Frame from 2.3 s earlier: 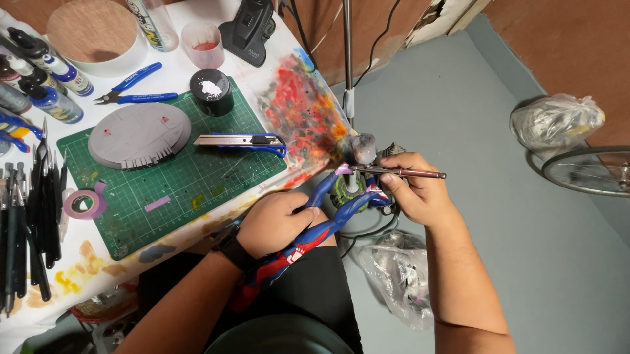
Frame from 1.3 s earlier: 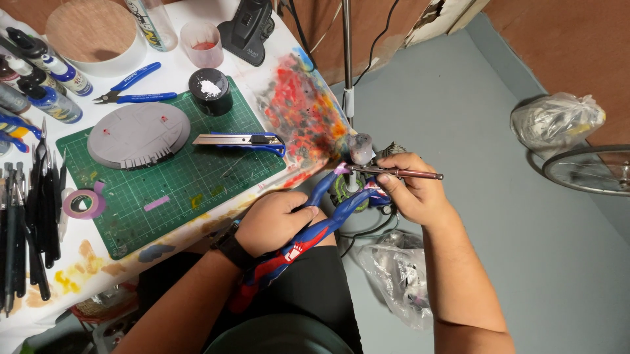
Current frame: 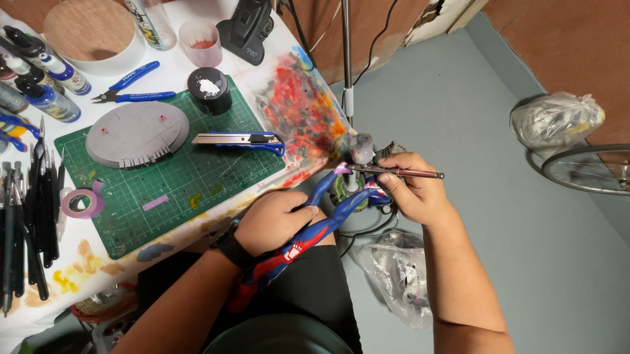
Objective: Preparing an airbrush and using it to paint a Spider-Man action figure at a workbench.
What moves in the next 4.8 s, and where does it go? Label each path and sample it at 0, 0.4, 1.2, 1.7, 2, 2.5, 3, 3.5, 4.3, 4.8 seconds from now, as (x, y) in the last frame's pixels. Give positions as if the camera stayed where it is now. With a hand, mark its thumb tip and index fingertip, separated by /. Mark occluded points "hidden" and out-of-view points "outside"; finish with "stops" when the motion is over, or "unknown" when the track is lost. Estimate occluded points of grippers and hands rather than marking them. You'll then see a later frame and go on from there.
Spider-Man action figure: (296, 246) (296, 246) (294, 245) (293, 245) (293, 245) (293, 246) (294, 245) (294, 246) (283, 263) (280, 263)
airbrush with dark red handle: (388, 170) (385, 170) (393, 172) (390, 172) (388, 171) (387, 170) (393, 170) (387, 170) (373, 138) (376, 137)
left hand: (314, 205)/(301, 219) (313, 206)/(301, 220) (313, 204)/(303, 220) (313, 205)/(303, 218) (313, 207)/(303, 220) (314, 206)/(302, 219) (314, 204)/(303, 219) (313, 205)/(302, 220) (301, 225)/(299, 235) (298, 223)/(296, 236)
right hand: (384, 171)/(383, 160) (379, 171)/(379, 161) (391, 173)/(388, 162) (389, 172)/(387, 162) (384, 171)/(384, 161) (383, 170)/(382, 160) (392, 173)/(391, 162) (382, 171)/(381, 161) (372, 140)/(369, 127) (373, 138)/(372, 121)

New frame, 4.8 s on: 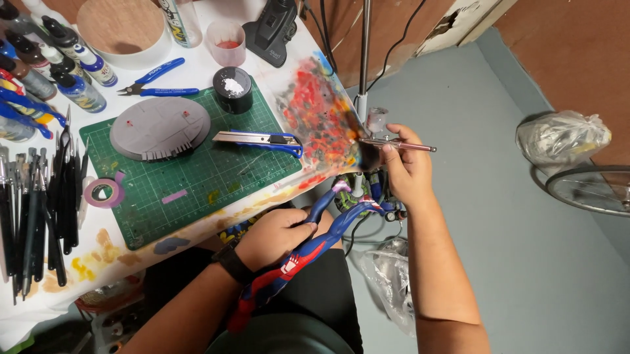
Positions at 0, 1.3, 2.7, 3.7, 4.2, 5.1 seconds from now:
Spider-Man action figure: (292, 263) (289, 275) (297, 287) (358, 284) (347, 202) (289, 156)
airbrush with dark red handle: (393, 144) (410, 161) (415, 194) (449, 228) (484, 244) (426, 235)
left hand: (312, 224)/(308, 237) (316, 237)/(300, 247) (320, 248)/(291, 255) (368, 288)/(377, 266) (369, 207)/(385, 209) (341, 213)/(343, 199)
right hand: (389, 145)/(390, 128) (406, 161)/(413, 155) (411, 195)/(413, 182) (443, 226)/(448, 214) (479, 242)/(485, 229) (416, 234)/(422, 218)

